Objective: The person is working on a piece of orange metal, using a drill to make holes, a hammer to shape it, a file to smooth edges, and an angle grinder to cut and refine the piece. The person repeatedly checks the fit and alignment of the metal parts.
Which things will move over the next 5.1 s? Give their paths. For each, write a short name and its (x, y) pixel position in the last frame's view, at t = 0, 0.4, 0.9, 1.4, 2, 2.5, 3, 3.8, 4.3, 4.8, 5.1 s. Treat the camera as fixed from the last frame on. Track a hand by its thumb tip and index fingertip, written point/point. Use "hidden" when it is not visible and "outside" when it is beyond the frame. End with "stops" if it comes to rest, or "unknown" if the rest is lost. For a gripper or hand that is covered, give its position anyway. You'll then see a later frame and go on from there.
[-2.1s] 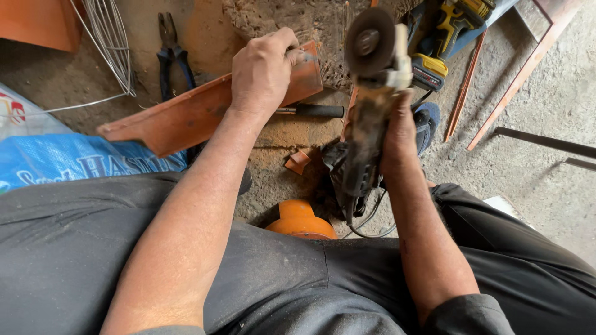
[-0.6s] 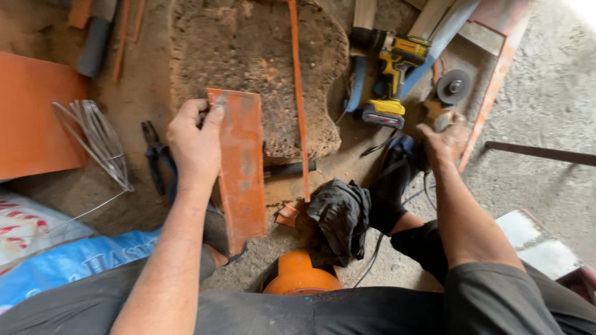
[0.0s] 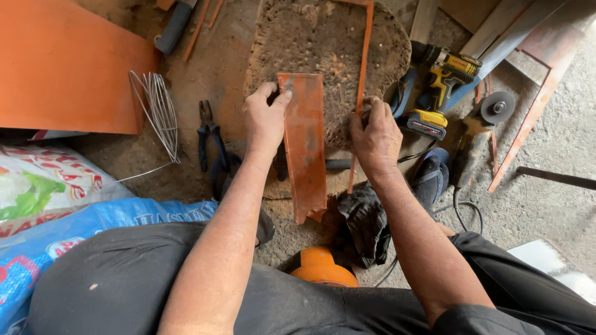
tapered orange sheath plate: (304, 144) (311, 141) (321, 136) (323, 135) (323, 138) (327, 141) (326, 143) (325, 157) (328, 148) (358, 153) (359, 151)
thin L-shaped orange strip: (361, 84) (382, 98) (354, 121) (358, 121) (347, 129) (350, 134) (347, 138) (342, 138) (347, 135) (368, 126) (367, 124)
left hand: (289, 93)/(284, 91) (288, 91)/(277, 73) (301, 87)/(276, 46) (304, 86)/(280, 46) (305, 85)/(297, 56) (310, 86)/(304, 56) (312, 90)/(310, 63) (306, 90)/(306, 58) (306, 71)/(306, 48) (312, 66)/(321, 76) (322, 93)/(328, 89)
right hand: (355, 117)/(367, 106) (377, 140)/(379, 131) (360, 166)/(363, 159) (359, 169)/(365, 161) (347, 174)/(352, 162) (353, 142)/(351, 133) (347, 132)/(359, 106) (340, 122)/(345, 99) (337, 104)/(348, 76) (358, 124)/(360, 102) (359, 130)/(357, 109)

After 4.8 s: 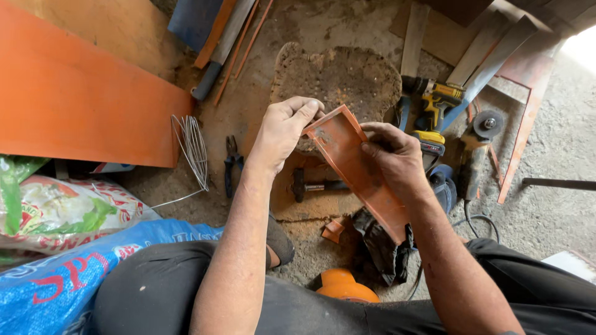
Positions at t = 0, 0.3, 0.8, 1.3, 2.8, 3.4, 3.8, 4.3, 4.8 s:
tapered orange sheath plate: (363, 172) (364, 170) (363, 166) (352, 181) (354, 187) (383, 145) (346, 131) (350, 141) (340, 149)
thin L-shaped orange strip: (371, 149) (369, 147) (373, 150) (355, 160) (355, 166) (385, 127) (347, 112) (352, 128) (339, 133)
left hand: (316, 102)/(325, 109) (327, 122)/(332, 119) (328, 129)/(333, 120) (326, 121)/(331, 114) (326, 125)/(328, 125) (281, 119)/(288, 120) (259, 121)/(264, 122) (284, 107)/(286, 108) (269, 128)/(274, 130)
right hand: (362, 148)/(362, 130) (363, 152)/(359, 135) (360, 157)/(358, 138) (349, 157)/(351, 143) (348, 160)/(349, 149) (322, 122)/(319, 118) (483, 90)/(491, 86) (425, 120)/(429, 114) (418, 97)/(415, 99)

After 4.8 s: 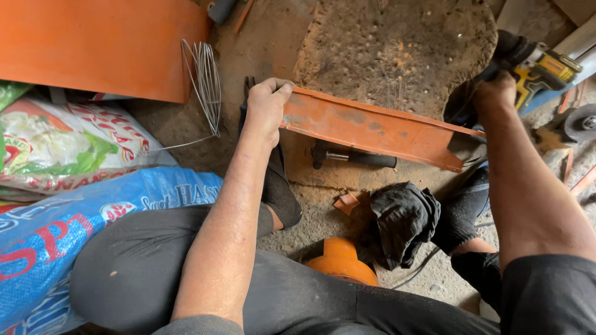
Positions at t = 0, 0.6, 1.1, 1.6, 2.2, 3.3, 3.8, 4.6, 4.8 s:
tapered orange sheath plate: (368, 128) (360, 129) (361, 122) (357, 111) (366, 128) (369, 130) (371, 131) (369, 125) (369, 125)
thin L-shaped orange strip: (372, 108) (368, 110) (360, 103) (370, 104) (374, 103) (377, 107) (379, 108) (377, 104) (378, 103)
long knife with dark blue handle: (510, 20) (498, 30) (466, 110) (418, 137) (392, 128) (388, 131) (386, 131) (383, 128) (384, 127)
left hand: (288, 85)/(294, 88) (288, 84)/(293, 87) (286, 80)/(292, 83) (288, 79)/(292, 82) (288, 80)/(293, 82) (295, 77)/(301, 78) (298, 78)/(304, 77) (294, 71)/(300, 70) (298, 72)/(303, 71)
right hand: (485, 66)/(479, 66) (483, 89)/(495, 65) (535, 159)/(547, 145) (491, 175)/(507, 149) (467, 165)/(483, 141) (459, 170)/(479, 146) (453, 168)/(470, 146) (457, 167)/(486, 145) (460, 170)/(489, 148)

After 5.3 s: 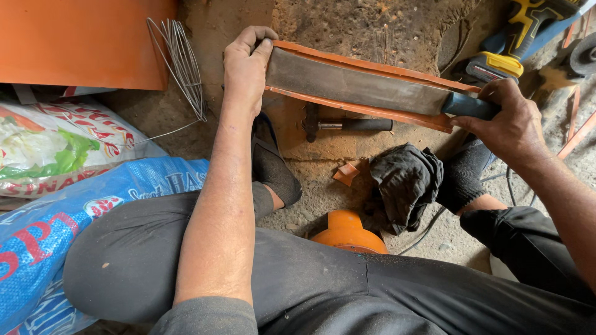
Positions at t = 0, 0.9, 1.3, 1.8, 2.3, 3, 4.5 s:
long knife with dark blue handle: (374, 89) (376, 91) (375, 92) (377, 91) (376, 93) (368, 95) (386, 99)
right hand: (456, 125)/(488, 93) (455, 124)/(491, 89) (456, 125)/(492, 91) (467, 120)/(507, 84) (463, 120)/(503, 85) (454, 125)/(490, 93) (477, 122)/(509, 87)

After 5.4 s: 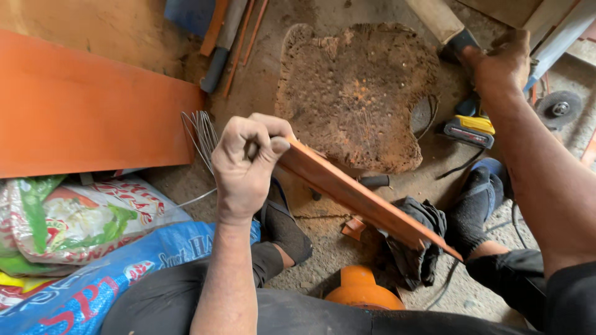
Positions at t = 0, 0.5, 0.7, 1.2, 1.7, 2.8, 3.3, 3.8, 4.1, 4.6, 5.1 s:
tapered orange sheath plate: (352, 195) (360, 198) (356, 194) (348, 202) (335, 210) (332, 144) (308, 146) (292, 146) (294, 149) (294, 147) (287, 157)
thin L-shaped orange strip: (363, 191) (369, 195) (365, 191) (359, 195) (354, 203) (358, 139) (298, 182) (290, 170) (289, 173) (292, 168) (294, 171)
long knife with dark blue handle: (438, 20) (417, 21) (408, 20) (408, 20) (408, 20) (408, 20) (408, 20) (408, 20) (408, 20) (408, 20) hidden
yellow and black cordless drill: (480, 107) (480, 107) (480, 107) (480, 107) (480, 107) (480, 107) (480, 107) (480, 107) (480, 107) (502, 95) (584, 143)
left hand: (287, 139)/(263, 144) (297, 142)/(268, 150) (300, 138)/(274, 148) (317, 149)/(303, 155) (342, 166)/(319, 134) (363, 145)/(334, 109) (379, 137)/(354, 96) (368, 138)/(351, 100) (368, 140)/(349, 103) (367, 139)/(348, 107) (364, 136)/(340, 106)
right hand: (469, 55)/(501, 44) (439, 58)/(441, 59) (441, 63)/(453, 57) (340, 176)/(340, 161) (349, 172)/(349, 163) (356, 157)/(352, 152) (374, 145)/(374, 139) (491, 112)/(514, 115) (479, 110)/(485, 113) (490, 101)/(502, 84) (595, 137)/(592, 138)

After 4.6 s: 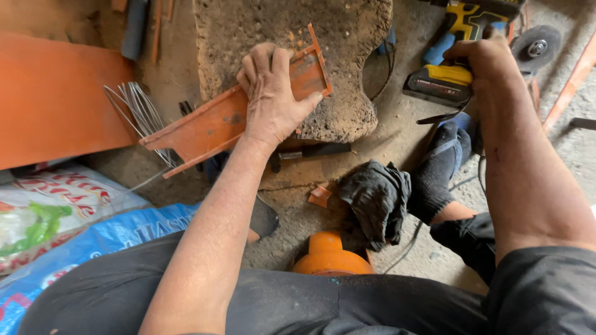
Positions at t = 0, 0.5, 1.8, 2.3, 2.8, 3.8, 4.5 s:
tapered orange sheath plate: (233, 114) (229, 127) hidden (230, 131) (231, 133) (238, 131) (242, 130)
thin L-shaped orange strip: (235, 140) (240, 143) hidden (245, 147) (247, 147) (250, 144) (254, 144)
yellow and black cordless drill: (463, 37) (592, 72) (480, 97) (474, 94) (465, 86) (439, 87) (443, 85)
right hand: (450, 45)/(462, 25) (564, 76)/(560, 77) (400, 140)/(405, 128) (395, 137)/(401, 125) (394, 136)/(396, 105) (373, 136)/(361, 109) (387, 136)/(381, 111)

